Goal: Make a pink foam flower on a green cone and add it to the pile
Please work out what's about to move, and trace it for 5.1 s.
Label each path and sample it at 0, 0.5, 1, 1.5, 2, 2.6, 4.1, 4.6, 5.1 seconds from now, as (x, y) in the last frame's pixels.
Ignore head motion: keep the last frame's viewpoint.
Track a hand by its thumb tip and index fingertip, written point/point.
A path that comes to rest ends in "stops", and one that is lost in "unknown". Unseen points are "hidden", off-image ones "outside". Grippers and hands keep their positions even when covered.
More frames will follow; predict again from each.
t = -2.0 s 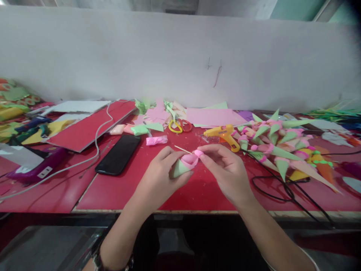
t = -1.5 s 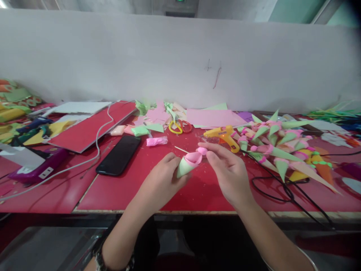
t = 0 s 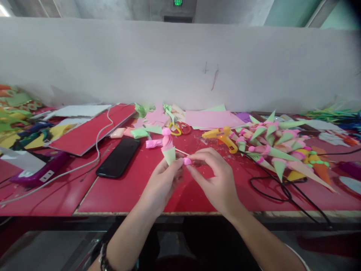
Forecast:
green cone with pink foam flower: (169, 151) (171, 155) (168, 155) (173, 157) (175, 158) (175, 158) (186, 164) stops
small lump of pink foam clay: (187, 161) (189, 163) (189, 164) (195, 171) (195, 168) (195, 170) (204, 180) stops
left hand: (184, 157)/(183, 158) (190, 159)/(191, 166) (190, 160)/(187, 169) (194, 165)/(191, 170) (195, 165)/(198, 173) (196, 167)/(201, 172) (205, 174)/(198, 184) stops
right hand: (192, 165)/(188, 162) (193, 165)/(189, 165) (208, 155)/(204, 157) (200, 156)/(202, 153) (202, 155)/(200, 149) (210, 151)/(208, 156) (196, 163)/(192, 163) (194, 166)/(192, 167) (195, 167)/(193, 168)

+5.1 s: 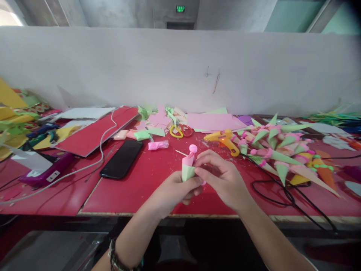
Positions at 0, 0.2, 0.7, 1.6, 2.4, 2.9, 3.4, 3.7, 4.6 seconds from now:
green cone with pink foam flower: (188, 166) (189, 166) (177, 159) (176, 159) (178, 159) (190, 164) (191, 166) stops
small lump of pink foam clay: (204, 183) (204, 183) (192, 167) (193, 171) (193, 171) (205, 184) (207, 187) (208, 189) (210, 192)
left hand: (204, 176)/(199, 188) (205, 178)/(201, 188) (193, 164)/(190, 175) (195, 163)/(197, 174) (196, 164)/(197, 174) (207, 176)/(212, 189) (211, 178)/(209, 192) (212, 182)/(205, 192) (214, 183)/(211, 196)
right hand: (197, 169)/(195, 170) (199, 166)/(197, 169) (195, 167)/(191, 166) (208, 160)/(208, 165) (205, 159)/(204, 154) (207, 160)/(205, 153) (201, 167)/(200, 168) (201, 167)/(199, 168) (201, 168)/(198, 165)

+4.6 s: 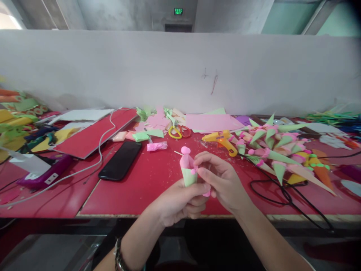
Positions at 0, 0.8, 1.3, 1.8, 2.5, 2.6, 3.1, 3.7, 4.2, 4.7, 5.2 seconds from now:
green cone with pink foam flower: (188, 169) (174, 160) (175, 161) (172, 160) (171, 159) (173, 160) (173, 160) (191, 172) (195, 172) (190, 166) (189, 166)
small lump of pink foam clay: (207, 193) (192, 170) (199, 172) (192, 164) (193, 163) (193, 165) (191, 163) hidden hidden hidden hidden
left hand: (211, 184)/(208, 196) (194, 164)/(188, 175) (197, 166)/(195, 179) (195, 162)/(190, 172) (193, 162)/(192, 163) (195, 164)/(195, 165) (195, 163)/(189, 171) (216, 189)/(204, 198) (203, 187)/(201, 192) (206, 177)/(197, 184) (205, 177)/(196, 182)
right hand: (198, 169)/(196, 166) (196, 169)/(192, 170) (206, 160)/(203, 158) (202, 161)/(198, 157) (199, 164)/(196, 162) (198, 165)/(198, 167) (197, 167)/(188, 165) (206, 170)/(206, 182) (196, 170)/(197, 179) (204, 164)/(199, 165) (204, 163)/(201, 161)

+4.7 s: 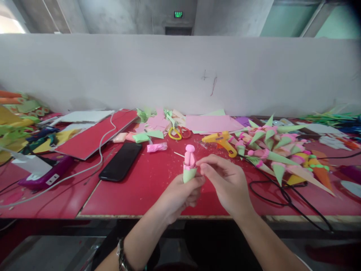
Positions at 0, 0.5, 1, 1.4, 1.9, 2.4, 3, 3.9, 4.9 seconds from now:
green cone with pink foam flower: (190, 167) (188, 167) (187, 166) (187, 166) (190, 166) (196, 166) (187, 152) (179, 157) (182, 157)
small lump of pink foam clay: hidden hidden hidden hidden hidden (201, 183) (196, 169) (191, 169) (193, 172)
left hand: (205, 178)/(196, 185) (204, 177)/(195, 183) (200, 174)/(190, 185) (202, 174)/(192, 184) (206, 180)/(196, 191) (211, 183)/(201, 192) (196, 166)/(189, 178) (190, 165)/(190, 176) (192, 165)/(197, 174)
right hand: (202, 165)/(198, 166) (203, 164)/(200, 162) (194, 170)/(189, 169) (194, 168)/(191, 169) (196, 168)/(192, 152) (200, 164)/(197, 152) (199, 166)/(197, 150) (191, 172)/(186, 164) (202, 162)/(202, 161)

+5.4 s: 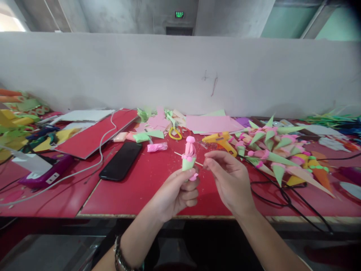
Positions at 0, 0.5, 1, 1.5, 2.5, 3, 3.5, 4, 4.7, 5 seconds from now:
green cone with pink foam flower: (189, 157) (193, 160) (195, 162) (195, 162) (180, 153) (183, 153) (181, 153) stops
small lump of pink foam clay: (193, 177) (198, 181) (201, 183) (201, 187) (192, 167) (195, 167) (196, 168) (191, 166) (195, 167) (196, 166)
left hand: (197, 171)/(193, 178) (202, 172)/(195, 182) (204, 174)/(194, 186) (207, 177)/(194, 186) (190, 161)/(191, 167) (195, 164)/(196, 171) (193, 162)/(193, 170) (190, 160)/(190, 167) stops
right hand: (207, 160)/(206, 155) (206, 162)/(206, 158) (202, 166)/(200, 166) (201, 164)/(204, 156) (194, 171)/(192, 163) (197, 168)/(195, 171) (208, 158)/(202, 167) (193, 170)/(191, 162) (197, 166)/(198, 165) (201, 162)/(194, 162)

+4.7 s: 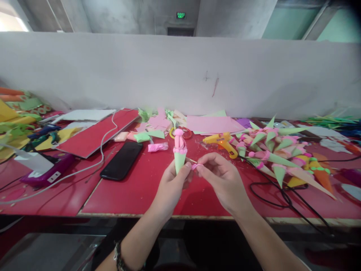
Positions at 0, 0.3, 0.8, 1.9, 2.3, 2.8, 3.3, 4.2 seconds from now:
green cone with pink foam flower: (180, 152) (180, 152) (181, 153) (180, 152) (187, 155) (192, 158) (196, 159) (198, 162)
small lump of pink foam clay: (196, 167) (196, 166) (196, 168) (192, 167) (196, 172) (201, 177) (204, 181) (204, 185)
left hand: (192, 162)/(193, 167) (192, 162)/(193, 168) (192, 163)/(193, 169) (190, 161)/(193, 169) (195, 164)/(197, 176) (201, 170)/(200, 183) (204, 172)/(199, 187) (206, 174)/(201, 189)
right hand: (198, 166)/(199, 165) (202, 162)/(195, 162) (202, 164)/(197, 170) (201, 162)/(199, 157) (204, 161)/(202, 157) (203, 163)/(200, 161) (204, 162)/(202, 162) (204, 158)/(205, 148)

